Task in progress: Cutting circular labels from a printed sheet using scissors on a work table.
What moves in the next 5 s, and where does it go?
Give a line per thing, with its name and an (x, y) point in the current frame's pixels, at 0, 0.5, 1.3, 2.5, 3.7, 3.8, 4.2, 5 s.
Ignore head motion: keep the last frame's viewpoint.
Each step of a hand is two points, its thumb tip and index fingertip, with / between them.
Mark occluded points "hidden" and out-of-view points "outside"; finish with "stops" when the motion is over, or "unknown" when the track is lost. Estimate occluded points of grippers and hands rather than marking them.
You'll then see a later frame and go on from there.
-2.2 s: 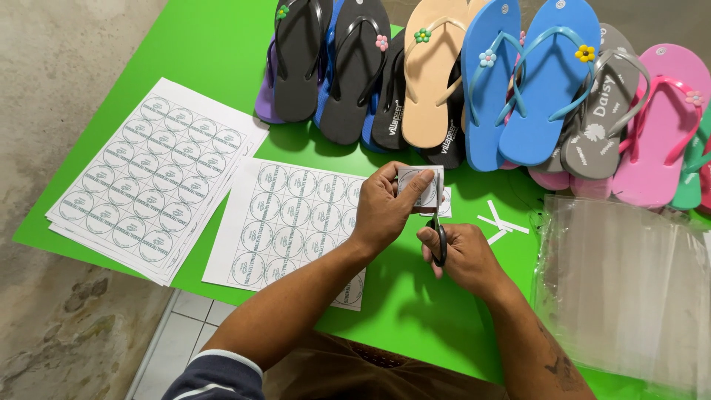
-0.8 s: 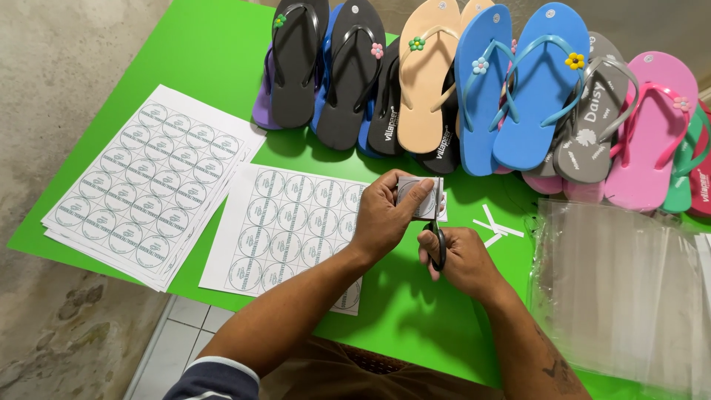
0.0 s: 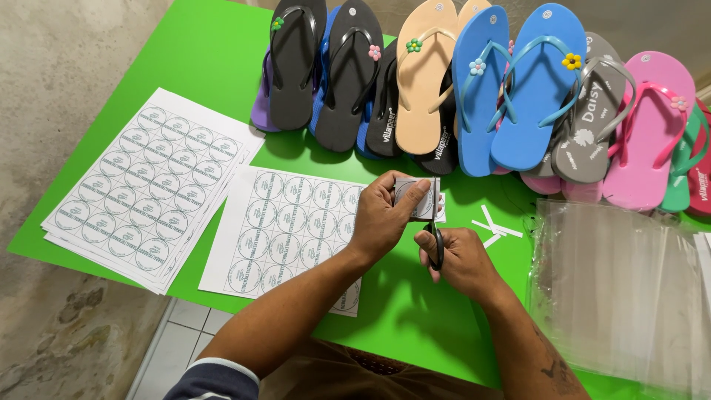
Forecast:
black-handled scissors: (434, 231) (434, 231) (434, 231) (487, 215) (519, 205) (507, 208) (505, 210) (492, 208)
small square paper label: (416, 198) (415, 197) (416, 198) (408, 195) (432, 208) (431, 210) (433, 199) (426, 182)
left hand: (425, 181)/(421, 188) (423, 182)/(418, 189) (425, 183)/(421, 189) (418, 176)/(415, 183) (440, 218)/(430, 191) (441, 220)/(433, 189) (435, 189)/(424, 175) (433, 186)/(428, 191)
right hand: (416, 228)/(422, 266) (415, 228)/(423, 266) (414, 227)/(422, 266) (436, 212)/(450, 211) (470, 190)/(492, 193) (452, 204)/(481, 194) (451, 203)/(480, 196) (459, 198)/(454, 215)

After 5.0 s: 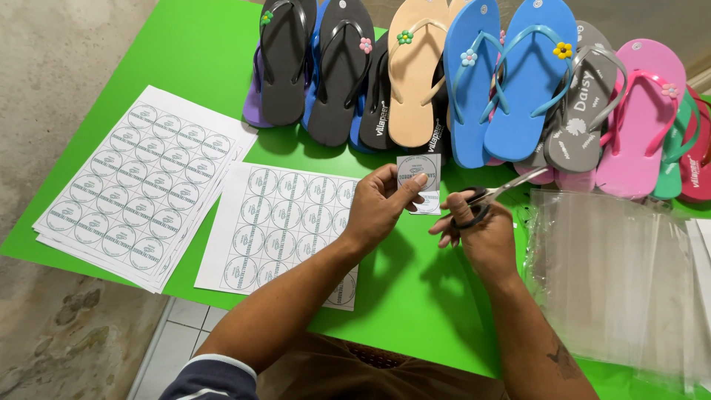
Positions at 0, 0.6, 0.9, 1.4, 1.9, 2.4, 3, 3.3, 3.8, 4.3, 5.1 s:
black-handled scissors: (484, 199) (431, 225) stops
small square paper label: (419, 174) (412, 171) (414, 172) (414, 173) (413, 173) (410, 172) (409, 171) (409, 170) (409, 171) (403, 174) (407, 178)
left hand: (426, 178)/(421, 183) (414, 173)/(410, 181) (417, 173)/(412, 181) (418, 173)/(412, 181) (416, 172)/(410, 182) (415, 172)/(411, 180) stops
right hand: (452, 190)/(447, 207) (419, 222)/(417, 257) (420, 222)/(418, 259) (420, 220)/(418, 259) (417, 220)/(420, 260) (416, 219)/(420, 261) (415, 218)/(421, 259) (415, 218)/(421, 259) (413, 219)/(422, 260) stops

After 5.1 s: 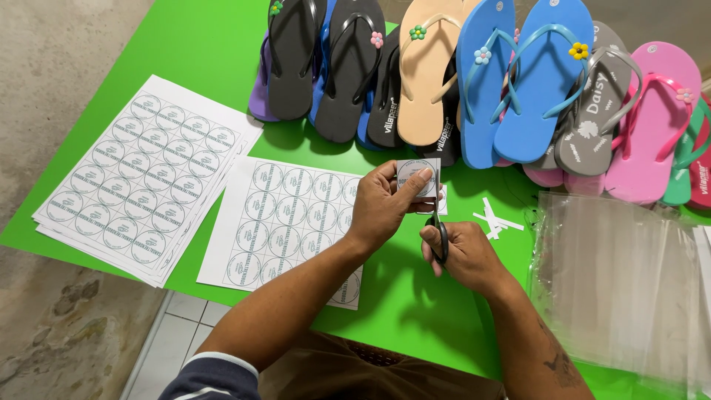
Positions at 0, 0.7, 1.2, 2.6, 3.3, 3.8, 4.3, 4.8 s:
small square paper label: (418, 178) (416, 178) (412, 182) (416, 187) (416, 187) (417, 191) stops

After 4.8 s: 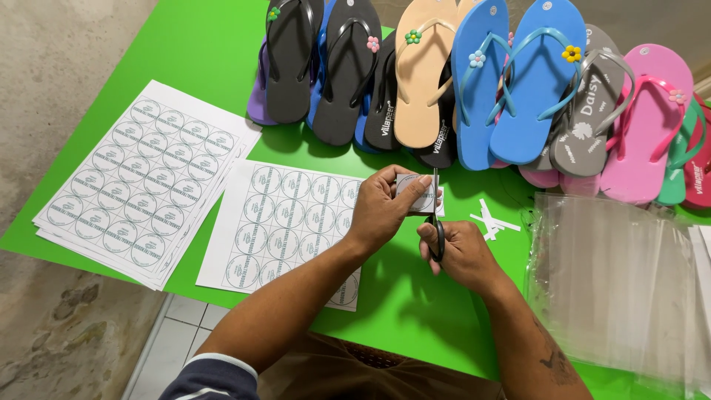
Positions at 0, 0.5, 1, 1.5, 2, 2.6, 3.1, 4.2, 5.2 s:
black-handled scissors: (435, 224) (435, 223) (434, 222) (495, 204) (491, 209) (542, 187) (504, 203) (482, 195) (465, 188)
small square paper label: (416, 193) (415, 193) (412, 192) (410, 194) (419, 199) (410, 190) (438, 196) (435, 196) (428, 200)
thin white paper strip: hidden hidden hidden (433, 189) (453, 193) hidden hidden hidden hidden
left hand: (430, 177)/(425, 180) (430, 175)/(427, 181) (427, 174)/(424, 179) (422, 177)/(419, 182) (431, 187)/(425, 189) (419, 179)/(414, 179) (432, 188)/(423, 189) (413, 194)/(413, 183) (416, 205)/(413, 201)
right hand: (418, 221)/(422, 259) (417, 221)/(423, 261) (416, 222)/(426, 262) (445, 198)/(463, 196) (441, 200)/(468, 195) (496, 174)/(517, 185) (453, 199)/(485, 186) (448, 194)/(473, 185) (442, 200)/(473, 183)

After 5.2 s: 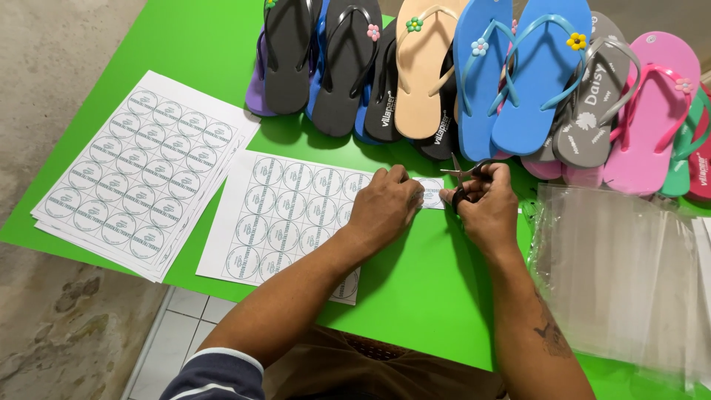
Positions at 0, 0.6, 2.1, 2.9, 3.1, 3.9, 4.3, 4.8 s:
black-handled scissors: (467, 180) (465, 180) (458, 191) (463, 210) (439, 211) (457, 197) (451, 197) (494, 197)
shortened sheet of circular labels: (287, 223) (287, 223) (292, 226) (319, 222) (330, 225) (323, 225) (326, 228) (394, 189)
left hand: (417, 197)/(414, 194) (418, 198)/(413, 192) (361, 186)/(353, 175) (382, 148)/(379, 154) (395, 159)/(393, 160) (377, 202)/(356, 164) (369, 176)/(363, 171) (382, 143)/(359, 127)
right hand: (443, 192)/(474, 174) (445, 187)/(479, 178) (438, 198)/(474, 185) (423, 214)/(442, 198) (405, 219)/(433, 204) (431, 201)/(458, 188) (420, 204)/(451, 192) (458, 186)/(494, 183)

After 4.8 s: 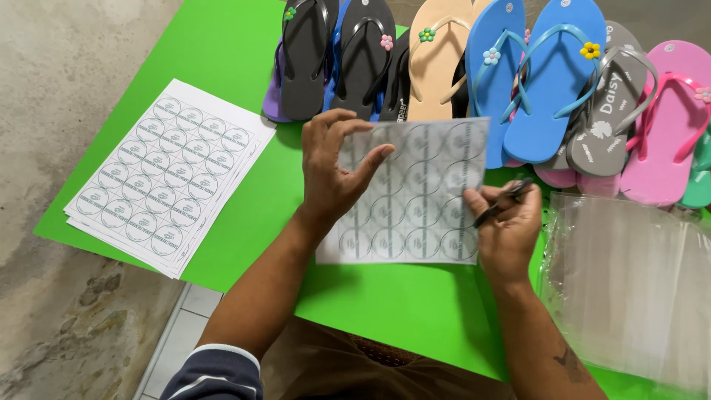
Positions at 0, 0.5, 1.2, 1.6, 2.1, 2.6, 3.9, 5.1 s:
black-handled scissors: (502, 202) (566, 200) (537, 202) (551, 193) (524, 200) (524, 186) (533, 197) (459, 218)
shortened sheet of circular labels: (402, 192) (470, 155) (436, 171) (451, 179) (408, 109) (420, 126) (430, 117) (427, 108)
left hand: (391, 148)/(369, 132) (443, 236)/(417, 258) (455, 216)/(450, 218) (456, 230)/(450, 222) (435, 183)/(446, 194) (427, 175)/(427, 189) (436, 172)/(434, 183) (443, 172)/(443, 178)
right hand: (466, 191)/(502, 189) (537, 175)/(562, 194) (506, 178)/(546, 185) (509, 175)/(553, 182) (494, 181)/(526, 183) (494, 178)/(532, 179) (526, 180)/(507, 183) (445, 207)/(435, 248)

